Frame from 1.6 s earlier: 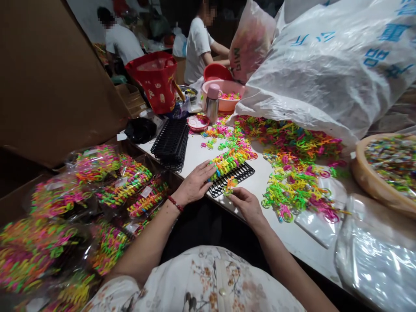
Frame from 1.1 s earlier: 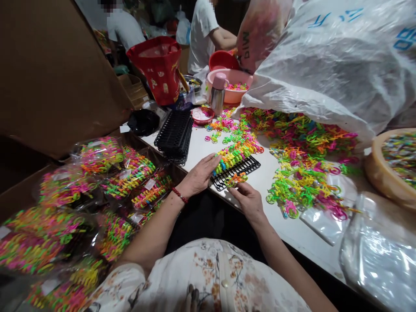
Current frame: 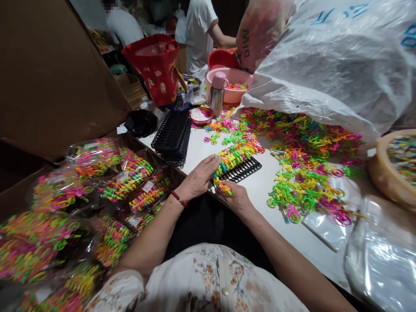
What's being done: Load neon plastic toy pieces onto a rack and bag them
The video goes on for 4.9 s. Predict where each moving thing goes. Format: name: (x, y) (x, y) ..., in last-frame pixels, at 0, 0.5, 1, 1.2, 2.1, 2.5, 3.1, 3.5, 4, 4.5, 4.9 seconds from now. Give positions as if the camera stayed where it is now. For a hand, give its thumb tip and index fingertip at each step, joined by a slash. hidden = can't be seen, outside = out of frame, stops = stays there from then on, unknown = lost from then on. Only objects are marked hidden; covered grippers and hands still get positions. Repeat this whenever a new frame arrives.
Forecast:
orange and yellow plastic toy: (223, 187) (224, 186) (226, 185) (227, 185) hidden hidden (217, 178) (217, 178) hidden hidden hidden
green plastic toy: hidden hidden hidden hidden (292, 204) (283, 196) (231, 177) (223, 177) (221, 181) hidden hidden
left hand: (209, 175)/(224, 159) (208, 174)/(224, 159) (214, 179)/(225, 177) (212, 179)/(222, 178) (229, 189)/(234, 178) (223, 186)/(231, 171) (222, 185)/(221, 163) (221, 184)/(220, 161) (221, 183)/(228, 166) (224, 184)/(233, 171) (228, 186)/(232, 178)
right hand: (219, 190)/(216, 187) (219, 190)/(215, 189) (218, 189)/(217, 186) (217, 189)/(216, 187) (298, 193)/(293, 196) (292, 186)/(285, 181) (224, 180)/(222, 179) (221, 184)/(218, 183) (219, 184)/(216, 182) (247, 192)/(243, 182) (304, 210)/(296, 210)

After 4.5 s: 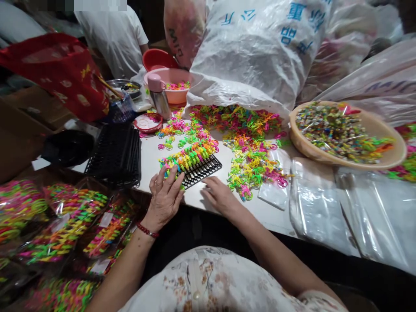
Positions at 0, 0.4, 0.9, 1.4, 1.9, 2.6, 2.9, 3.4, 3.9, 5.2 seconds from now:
pink and green plastic toy: hidden (251, 181) (209, 181) (188, 183) hidden hidden hidden hidden hidden hidden
yellow-green plastic toy: hidden hidden hidden hidden hidden hidden (236, 172) (232, 173) (195, 173) (185, 180)
left hand: (181, 191)/(185, 175) (186, 191)/(188, 182) (183, 190)/(187, 175) (181, 190)/(184, 171) (186, 190)/(190, 174) (188, 190)/(191, 175) (188, 190)/(191, 175) (186, 189)/(191, 171) (182, 188)/(185, 169) (188, 184)/(190, 171)
right hand: (205, 190)/(199, 182) (254, 187)/(249, 189) (207, 187)/(203, 185) (184, 187)/(181, 187) (191, 188)/(188, 184) (241, 187)/(239, 180) (239, 175)/(236, 176) (237, 174)/(233, 172) (188, 179)/(188, 177) (188, 186)/(184, 182)

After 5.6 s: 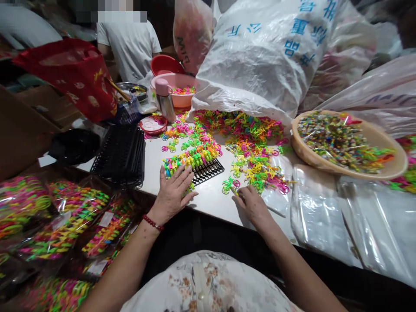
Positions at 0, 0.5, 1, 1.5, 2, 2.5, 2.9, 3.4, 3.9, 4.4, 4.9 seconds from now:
green plastic toy with blue tip: (231, 185) (201, 179) (195, 180) (195, 187) (197, 184) hidden hidden hidden hidden hidden hidden
yellow and magenta plastic toy: hidden hidden hidden hidden (277, 178) (231, 174) (203, 178) (201, 179) (198, 184) (200, 187) hidden
left hand: (196, 190)/(198, 174) (192, 187)/(197, 173) (193, 188)/(197, 169) (194, 187)/(199, 174) (198, 187)/(203, 173) (197, 187)/(204, 174) (195, 188)/(201, 171) (197, 185)/(203, 170) (201, 186)/(206, 169) (202, 188)/(207, 177) (201, 188)/(206, 176)
right hand: (238, 195)/(240, 195) (198, 183)/(198, 184) (193, 185)/(192, 185) (199, 190)/(196, 185) (282, 178)/(278, 177) (225, 178)/(227, 184) (200, 184)/(195, 180) (202, 185)/(194, 183) (196, 186)/(194, 184) (266, 170)/(265, 171) (264, 165)/(262, 165)

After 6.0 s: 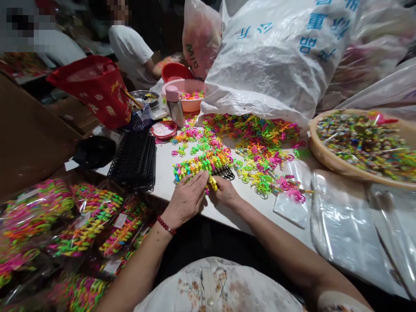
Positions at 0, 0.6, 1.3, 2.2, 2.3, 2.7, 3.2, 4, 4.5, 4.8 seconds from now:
lime green plastic toy: hidden hidden (243, 169) (214, 183) (212, 185) hidden hidden hidden hidden hidden
green plastic toy: hidden hidden hidden hidden hidden hidden (264, 180) (216, 190) (215, 194) hidden
left hand: (204, 192)/(211, 174) (213, 193)/(216, 177) (210, 190)/(215, 177) (208, 189)/(214, 172) (208, 189)/(214, 173) (217, 191)/(222, 176) (212, 192)/(219, 181) (210, 194)/(216, 177) (216, 199)/(222, 184) (217, 201)/(225, 184)
right hand: (211, 187)/(207, 187) (212, 185)/(209, 184) (245, 172)/(246, 172) (214, 187)/(210, 187) (214, 187)/(210, 187) (231, 190)/(225, 183) (266, 185)/(264, 186) (216, 193)/(213, 194) (231, 190)/(225, 185) (262, 179)/(259, 182)

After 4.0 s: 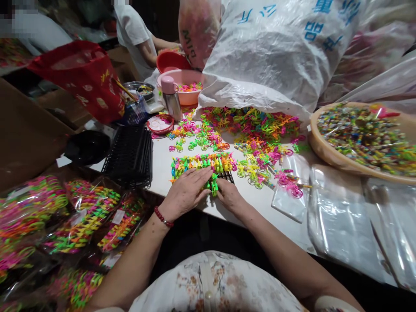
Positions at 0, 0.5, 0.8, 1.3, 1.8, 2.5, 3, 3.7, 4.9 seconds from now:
yellow-green plastic toy: hidden hidden (251, 174) (227, 180) (218, 185) hidden hidden hidden hidden
lime yellow plastic toy: hidden hidden hidden hidden hidden (251, 164) (227, 179) hidden hidden
left hand: (209, 190)/(215, 172) (214, 195)/(220, 180) (215, 197)/(223, 180) (216, 194)/(222, 174) (217, 196)/(221, 173) (222, 189)/(227, 173) (221, 192)/(227, 168) (225, 194)/(232, 174) (225, 194)/(231, 170)
right hand: (215, 189)/(211, 190) (229, 185)/(224, 181) (261, 174)/(258, 177) (222, 184)/(222, 184) (218, 189)/(213, 185) (255, 170)/(251, 169) (222, 183)/(223, 186) (242, 183)/(237, 179) (226, 182)/(225, 184)

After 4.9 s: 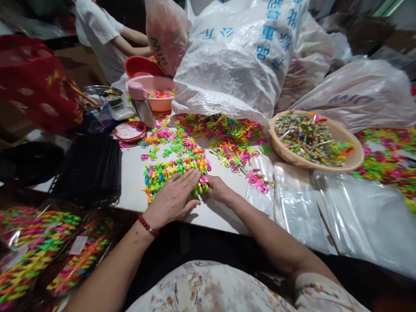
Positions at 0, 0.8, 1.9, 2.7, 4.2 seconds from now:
magenta plastic toy: hidden (238, 166) (209, 185) hidden hidden
pink plastic toy with green tip: hidden hidden hidden (236, 168) (213, 184)
left hand: (199, 200)/(203, 176) (205, 199)/(211, 179) (204, 200)/(208, 175) (211, 198)/(215, 176) (212, 199)/(216, 172)
right hand: (202, 187)/(200, 189) (243, 179)/(238, 174) (209, 188)/(205, 188) (233, 178)/(235, 175) (210, 189)/(205, 184)

